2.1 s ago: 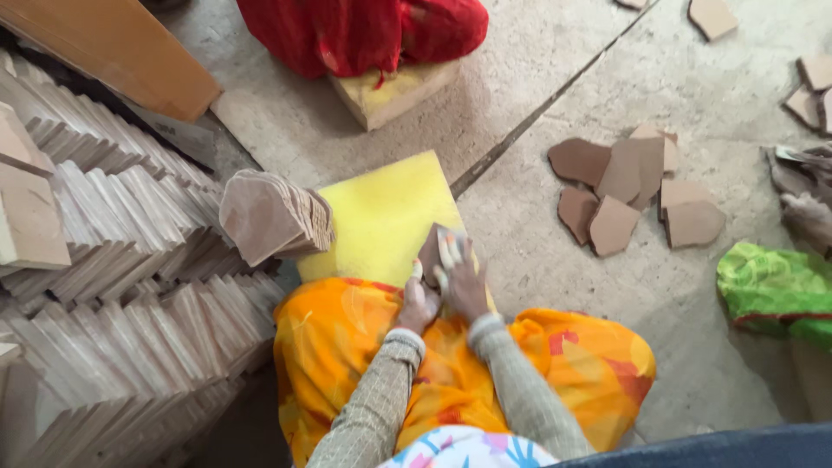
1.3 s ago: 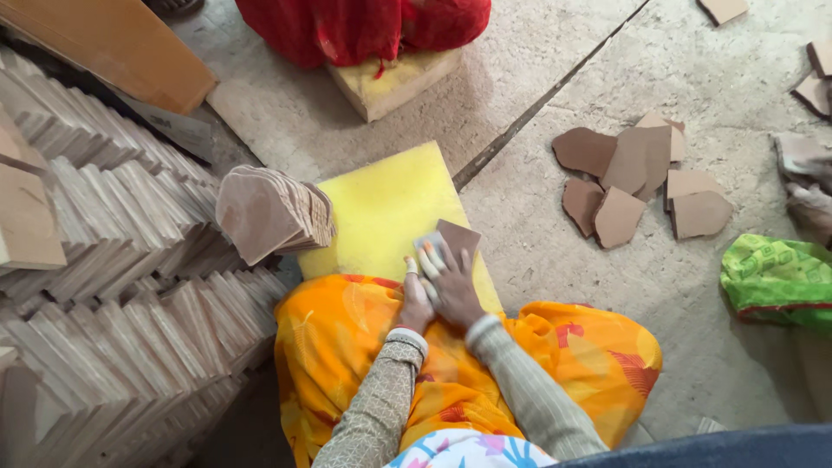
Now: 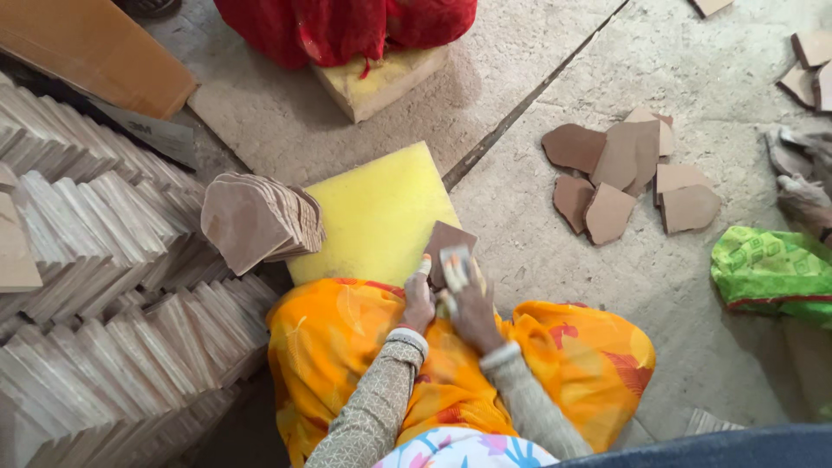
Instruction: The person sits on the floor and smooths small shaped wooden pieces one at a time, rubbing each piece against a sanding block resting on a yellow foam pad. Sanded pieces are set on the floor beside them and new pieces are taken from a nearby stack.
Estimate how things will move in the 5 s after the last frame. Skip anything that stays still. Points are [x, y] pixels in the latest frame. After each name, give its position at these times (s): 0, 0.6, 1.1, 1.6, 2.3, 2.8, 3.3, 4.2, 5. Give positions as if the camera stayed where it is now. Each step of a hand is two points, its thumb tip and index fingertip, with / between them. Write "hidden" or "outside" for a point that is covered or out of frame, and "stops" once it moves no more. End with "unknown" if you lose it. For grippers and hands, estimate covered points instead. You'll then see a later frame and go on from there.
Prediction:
brown shaped wooden piece: [446, 248] [441, 251] [446, 249] [448, 249] [439, 247] [444, 246] [447, 247] [443, 266] [432, 262]
grey sanding block: [456, 268] [462, 253] [463, 267] [457, 276] [461, 244] [459, 258] [464, 269] [429, 260] [452, 281]
left hand: [425, 245]/[433, 262] [422, 250]/[435, 251] [428, 251]/[440, 253] [423, 244]/[437, 252] [420, 245]/[434, 249] [412, 246]/[435, 245] [399, 249]/[438, 249] [400, 254]/[431, 252] [411, 255]/[426, 254]
right hand: [443, 292]/[448, 258] [444, 274]/[454, 240] [447, 287]/[457, 253] [438, 299]/[446, 263] [441, 264]/[452, 231] [438, 281]/[449, 246] [448, 294]/[457, 258] [418, 291]/[419, 261] [440, 312]/[441, 274]

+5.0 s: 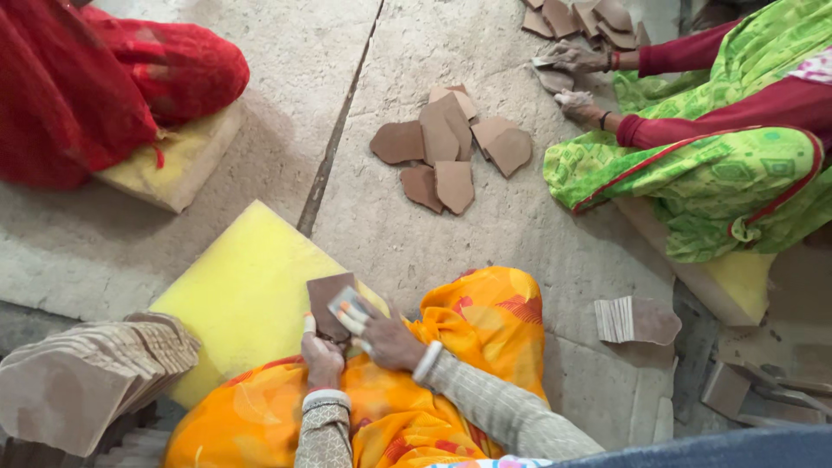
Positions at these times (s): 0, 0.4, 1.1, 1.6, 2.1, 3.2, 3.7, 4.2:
grey sanding block: [352, 311] [344, 325] [358, 302] [364, 311] [357, 319] [360, 319] [350, 323] [339, 317]
right hand: [356, 345]/[338, 311] [347, 355]/[327, 325] [354, 333]/[340, 296] [361, 342]/[347, 309] [359, 352]/[341, 320] [359, 354]/[345, 316] [353, 358]/[335, 325] [344, 350]/[330, 326]

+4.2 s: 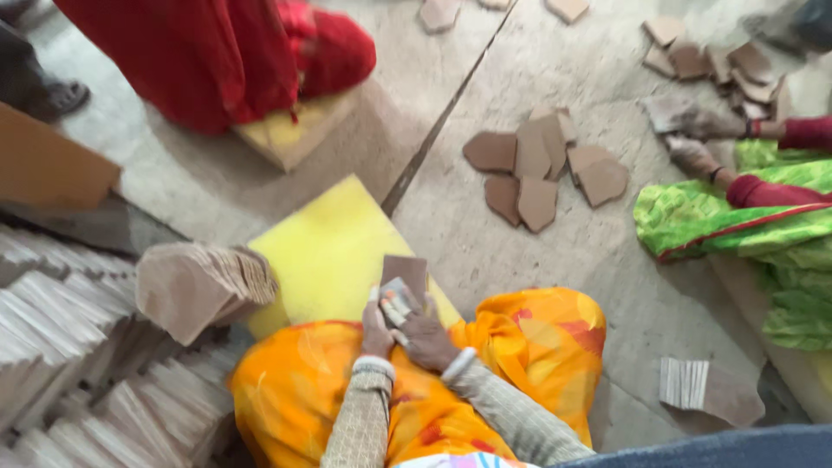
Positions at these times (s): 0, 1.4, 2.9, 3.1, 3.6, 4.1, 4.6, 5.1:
brown shaped wooden piece: [404, 278] [393, 247] [398, 289] [398, 287] [408, 290] [408, 288] [402, 282] [397, 288]
grey sanding block: [398, 302] [396, 282] [460, 281] [412, 296] [423, 309] [423, 314] [417, 296] [419, 276]
left hand: [371, 278]/[394, 275] [367, 286]/[394, 279] [394, 295]/[392, 288] [397, 292]/[400, 292] [402, 299]/[402, 292] [398, 295]/[401, 290] [389, 292]/[393, 284] [390, 289]/[397, 277]
right hand: [395, 333]/[388, 308] [391, 315]/[385, 282] [448, 291]/[455, 267] [403, 320]/[400, 292] [415, 338]/[412, 305] [416, 346]/[412, 310] [403, 317]/[400, 282] [401, 294]/[406, 262]

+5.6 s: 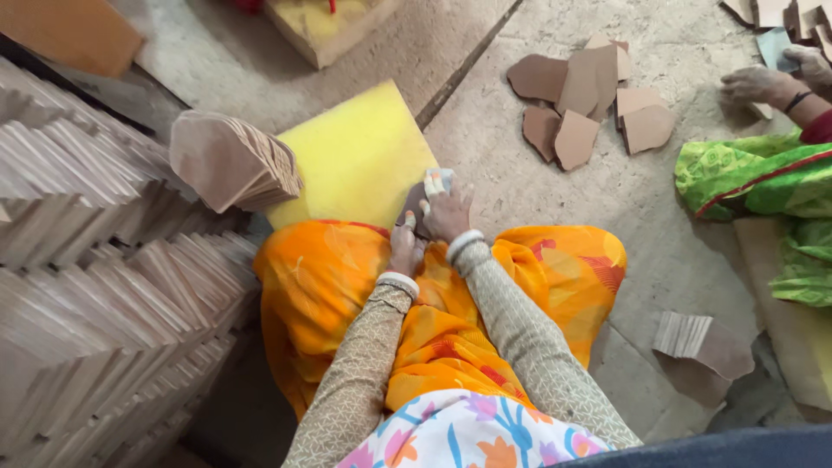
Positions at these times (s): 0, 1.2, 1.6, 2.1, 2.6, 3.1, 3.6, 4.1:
grey sanding block: [439, 186] [549, 234] [539, 254] [533, 240] [519, 234] [511, 229] [508, 230] [502, 231]
left hand: [409, 203]/[417, 194] [439, 239]/[429, 211] [448, 215]/[431, 188] [439, 214]/[427, 190] [442, 215]/[433, 186] [449, 211]/[433, 179] [455, 214]/[431, 179] [450, 233]/[413, 197]
right hand: [418, 206]/[427, 174] [565, 256]/[565, 222] [580, 264]/[555, 231] [564, 240]/[543, 219] [541, 234]/[528, 214] [529, 225]/[521, 209] [524, 225]/[516, 210] [519, 227]/[510, 212]

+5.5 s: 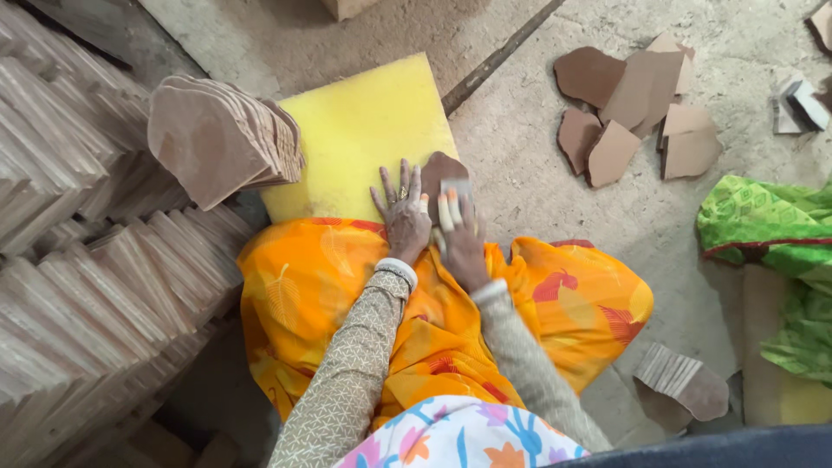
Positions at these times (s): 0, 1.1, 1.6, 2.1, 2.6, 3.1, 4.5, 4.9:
brown shaped wooden piece: [443, 179] [439, 183] [452, 211] [445, 207] [436, 205] [443, 201] [444, 203] [452, 202]
grey sanding block: [455, 202] [484, 223] [485, 196] [465, 192] [457, 201] [466, 184] [473, 194] [493, 195]
left hand: [425, 196]/[417, 166] [442, 188]/[420, 139] [437, 215]/[453, 199] [437, 210]/[448, 197] [435, 208]/[451, 199] [446, 200]/[445, 200] [444, 205]/[448, 205] [437, 204]/[443, 202]
right hand: [435, 228]/[445, 191] [494, 220]/[489, 200] [473, 227]/[471, 220] [460, 225]/[464, 198] [464, 232]/[462, 213] [464, 229]/[461, 219] [471, 233]/[470, 207] [482, 222]/[486, 202]

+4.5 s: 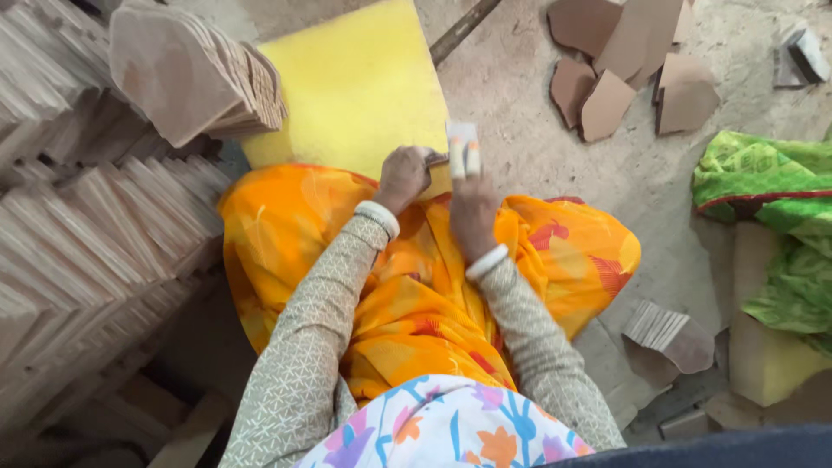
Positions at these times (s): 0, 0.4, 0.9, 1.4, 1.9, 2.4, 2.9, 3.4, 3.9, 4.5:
brown shaped wooden piece: [434, 160] [443, 159] [426, 161] [416, 164] [428, 171] [430, 174] [429, 175] [429, 169] stops
grey sanding block: [463, 148] [484, 151] [456, 162] [436, 130] [457, 161] [460, 170] [454, 132] [450, 124] [461, 151] [467, 162]
left hand: [434, 162]/[438, 161] [427, 160]/[433, 159] [423, 162]/[432, 158] [416, 164]/[421, 164] [431, 171]/[437, 166] [432, 176]/[436, 168] [427, 172]/[432, 166] [421, 169]/[434, 164] stops
right hand: [461, 189]/[460, 162] [473, 179]/[477, 158] [449, 148]/[466, 132] [431, 123]/[446, 129] [451, 132]/[465, 139] [458, 139]/[472, 142] [451, 131]/[464, 138] [450, 131]/[462, 138] [464, 135]/[474, 140] [467, 145]/[476, 145]

